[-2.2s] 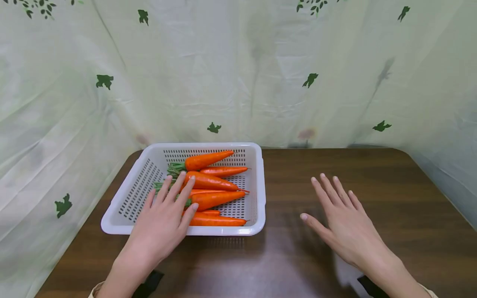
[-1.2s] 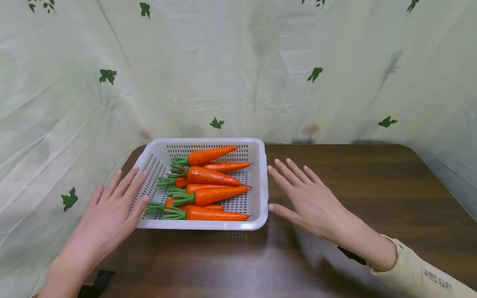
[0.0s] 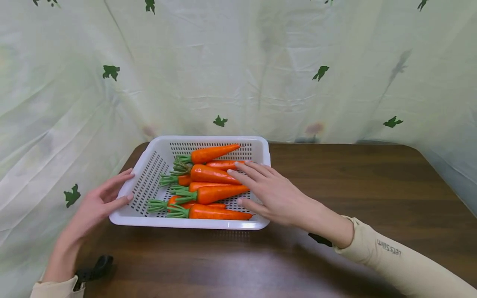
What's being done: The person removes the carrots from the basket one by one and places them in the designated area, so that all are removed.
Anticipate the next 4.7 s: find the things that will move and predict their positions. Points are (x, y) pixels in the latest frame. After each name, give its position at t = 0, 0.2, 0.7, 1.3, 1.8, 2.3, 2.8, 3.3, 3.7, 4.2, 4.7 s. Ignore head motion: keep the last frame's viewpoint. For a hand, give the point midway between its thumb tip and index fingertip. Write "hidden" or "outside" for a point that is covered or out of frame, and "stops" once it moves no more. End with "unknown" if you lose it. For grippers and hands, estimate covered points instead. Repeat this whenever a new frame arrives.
orange carrot with green top: (216, 193) (216, 193) (216, 193) (216, 193) (213, 193) (213, 194) (213, 194) (213, 192) (208, 186) (213, 173) (221, 161)
right hand: (225, 186) (223, 186) (210, 183) (205, 183) (200, 190) (202, 194) (203, 193) (201, 190) (198, 183) (204, 172) (212, 159)

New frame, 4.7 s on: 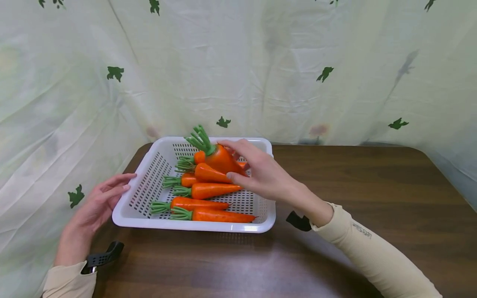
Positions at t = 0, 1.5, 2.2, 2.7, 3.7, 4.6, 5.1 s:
orange carrot with green top: (225, 162) (280, 152) (296, 170) (294, 182) (294, 185) stops
right hand: (216, 160) (273, 141) (289, 158) (286, 171) (287, 175) (291, 175) (291, 163)

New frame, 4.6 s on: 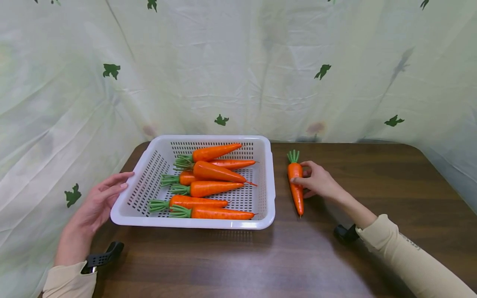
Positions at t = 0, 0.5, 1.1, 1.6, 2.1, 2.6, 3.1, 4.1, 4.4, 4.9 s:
right hand: (289, 173) (289, 161) (272, 156) (243, 163) (221, 169) (212, 171) (205, 169) (204, 173) (203, 172) (201, 163)

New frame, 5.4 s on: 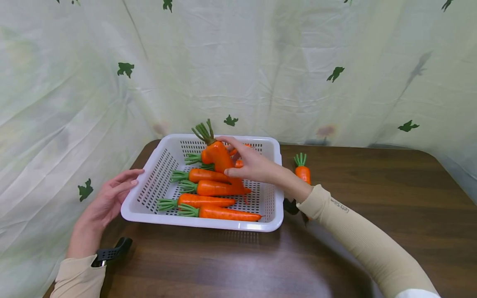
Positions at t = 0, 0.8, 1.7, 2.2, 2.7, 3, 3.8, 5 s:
orange carrot with dark green top and long thin tip: (224, 161) (237, 152) (265, 146) (281, 150) (300, 158) (308, 162) (326, 172) (325, 185)
right hand: (213, 155) (229, 143) (261, 135) (277, 138) (294, 146) (302, 151) (318, 162) (315, 176)

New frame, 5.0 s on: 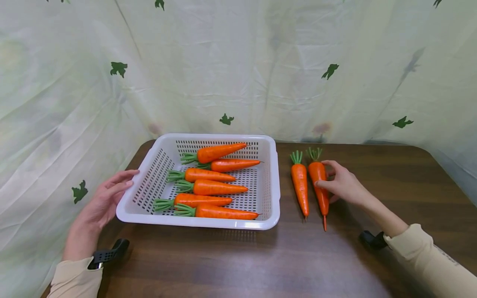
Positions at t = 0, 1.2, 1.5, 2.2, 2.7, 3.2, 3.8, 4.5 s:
right hand: (311, 173) (310, 163) (300, 160) (278, 161) (263, 162) (246, 161) (230, 149) (210, 143)

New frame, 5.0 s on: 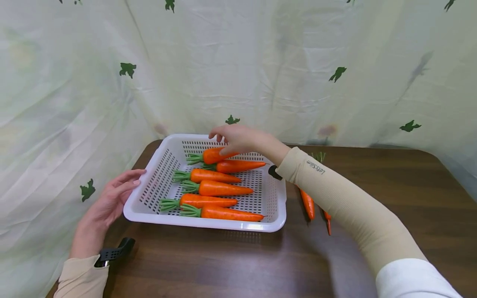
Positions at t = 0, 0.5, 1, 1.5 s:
right hand: (208, 146) (206, 153) stops

